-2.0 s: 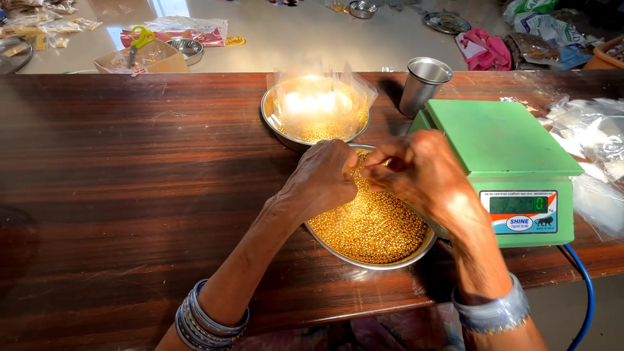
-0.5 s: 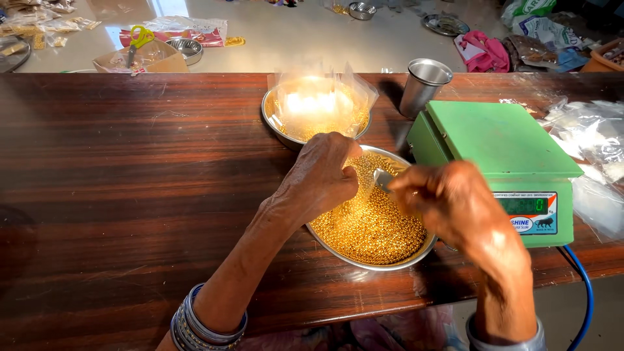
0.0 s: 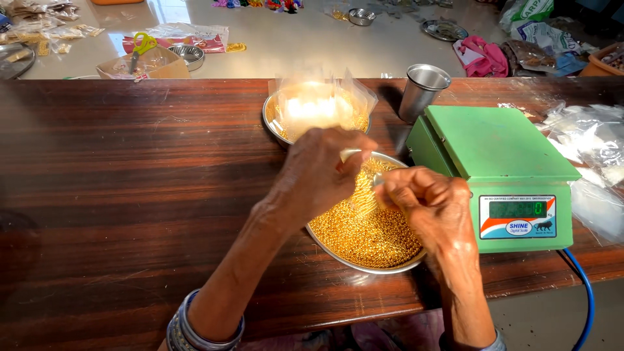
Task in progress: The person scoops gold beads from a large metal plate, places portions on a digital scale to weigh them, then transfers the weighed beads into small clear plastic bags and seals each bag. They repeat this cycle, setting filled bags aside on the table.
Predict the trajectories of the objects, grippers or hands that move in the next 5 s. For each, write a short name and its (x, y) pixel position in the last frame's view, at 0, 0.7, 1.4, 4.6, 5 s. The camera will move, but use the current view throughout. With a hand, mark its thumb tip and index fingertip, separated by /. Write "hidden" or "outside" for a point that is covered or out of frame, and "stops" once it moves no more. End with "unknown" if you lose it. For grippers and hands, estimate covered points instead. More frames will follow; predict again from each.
small clear bag of gold beads: (363, 185) (375, 183) (371, 175) (452, 242) (526, 93)
metal spoon: (379, 181) (408, 205) stops
left hand: (367, 157)/(370, 150) (353, 171)/(357, 167) (360, 167)/(365, 172) (406, 205)/(398, 198) (481, 95)/(505, 85)
right hand: (391, 184)/(384, 181) (402, 153)/(401, 147) (405, 159)/(406, 151) (622, 237)/(565, 236) (592, 98)/(602, 101)

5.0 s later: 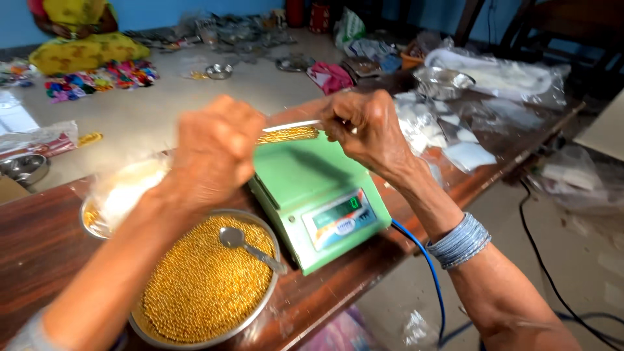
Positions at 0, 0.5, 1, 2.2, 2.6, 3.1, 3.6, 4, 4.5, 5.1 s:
small clear bag of gold beads: (289, 133) (299, 157) (294, 160) (294, 160) (294, 160) (294, 160) (294, 160) (294, 160) (294, 160) (289, 156)
left hand: (243, 149)/(252, 137) (263, 180)/(265, 173) (265, 193)/(275, 155) (261, 202)/(262, 166) (266, 200)/(270, 164) (266, 200)/(267, 163) (58, 140)/(36, 93) outside (140, 169)/(132, 149) (256, 204)/(264, 178)
right hand: (324, 127)/(330, 128) (339, 161)/(322, 151) (382, 147)/(370, 130) (509, 196)/(511, 191) (513, 198)/(514, 191) (494, 196)/(494, 187) (345, 189)/(332, 146) (321, 179)/(310, 169) (339, 149)/(331, 139) (329, 166)/(328, 154)

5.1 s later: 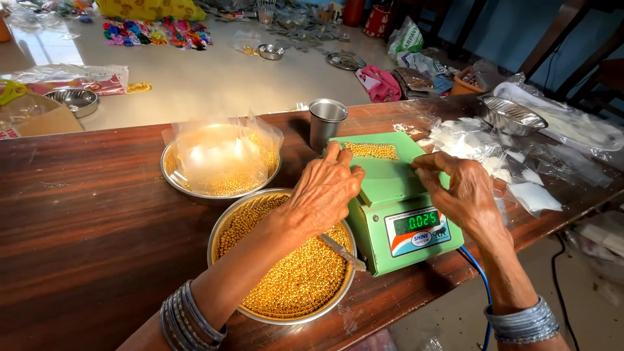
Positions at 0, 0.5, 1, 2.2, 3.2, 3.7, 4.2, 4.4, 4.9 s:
small clear bag of gold beads: (371, 152) (355, 163) (307, 122) (272, 136) hidden hidden hidden hidden hidden
crumpled clear plastic bag: (434, 345) (434, 345) (434, 345) (434, 345) (434, 345) (438, 348) outside outside outside
left hand: (332, 195)/(347, 170) (320, 142)/(324, 138) (256, 83)/(267, 79) (236, 129)/(234, 131) unknown
right hand: (420, 172)/(418, 160) (371, 180)/(381, 138) (317, 96)/(309, 95) (266, 130)/(271, 116) outside outside outside outside outside

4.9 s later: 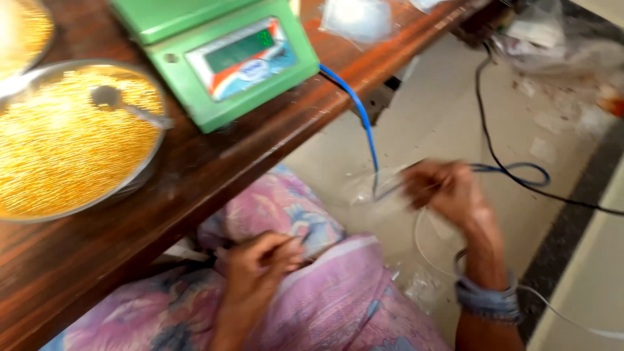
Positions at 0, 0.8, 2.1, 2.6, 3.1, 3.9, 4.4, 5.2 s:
crumpled clear plastic bag: (372, 188) (390, 217) hidden hidden hidden hidden hidden hidden
left hand: (293, 243)/(299, 243) (248, 282)/(241, 267) outside outside outside outside outside outside
right hand: (412, 189)/(402, 179) (326, 199)/(340, 175) (223, 199)/(222, 198) (272, 132)/(270, 128) (218, 114)/(215, 101) (240, 102)/(236, 92) (256, 117)/(253, 114) (228, 173)/(231, 161)

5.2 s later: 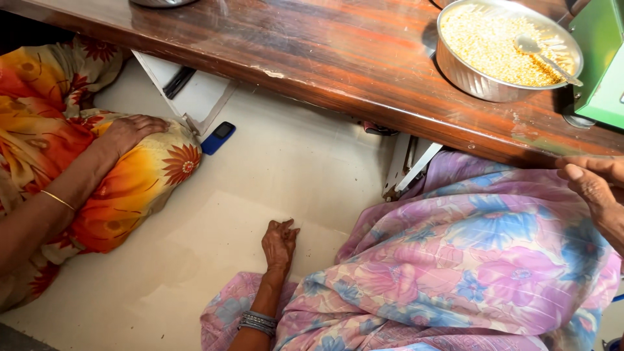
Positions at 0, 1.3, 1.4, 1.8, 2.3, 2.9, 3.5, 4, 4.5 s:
left hand: (296, 232)/(291, 220) (389, 128)/(388, 129) (398, 96)/(397, 97) (408, 54)/(411, 52) (407, 59)/(404, 60) (423, 42)/(423, 36) (495, 35)/(504, 22) (526, 34)/(507, 36) (273, 185)/(267, 166)
right hand: (571, 166)/(566, 163) (516, 67)/(528, 59) (514, 64)/(521, 53) (502, 58)/(501, 59) (518, 51)/(510, 46) (556, 38)/(552, 25) (547, 51)/(545, 43) (527, 60)/(534, 51) (493, 85)/(506, 67)

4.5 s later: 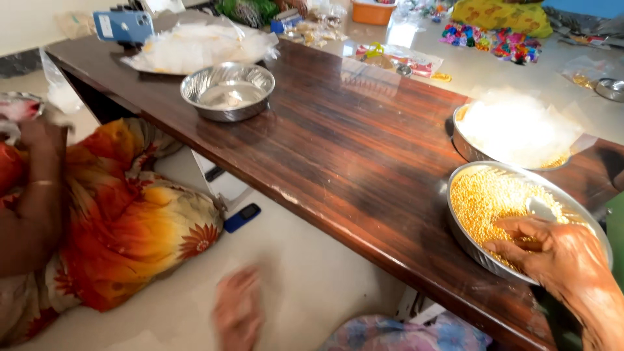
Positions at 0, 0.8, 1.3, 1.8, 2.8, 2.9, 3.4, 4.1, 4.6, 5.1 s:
flat clear plastic bag: hidden outside (234, 337) outside (322, 319) (327, 324) (351, 317) outside outside outside
flat clear plastic bag: hidden hidden hidden (191, 249) (191, 249) (216, 327) (264, 300) outside (311, 348) outside
right hand: (488, 243)/(505, 226) (520, 227)/(512, 216) unknown

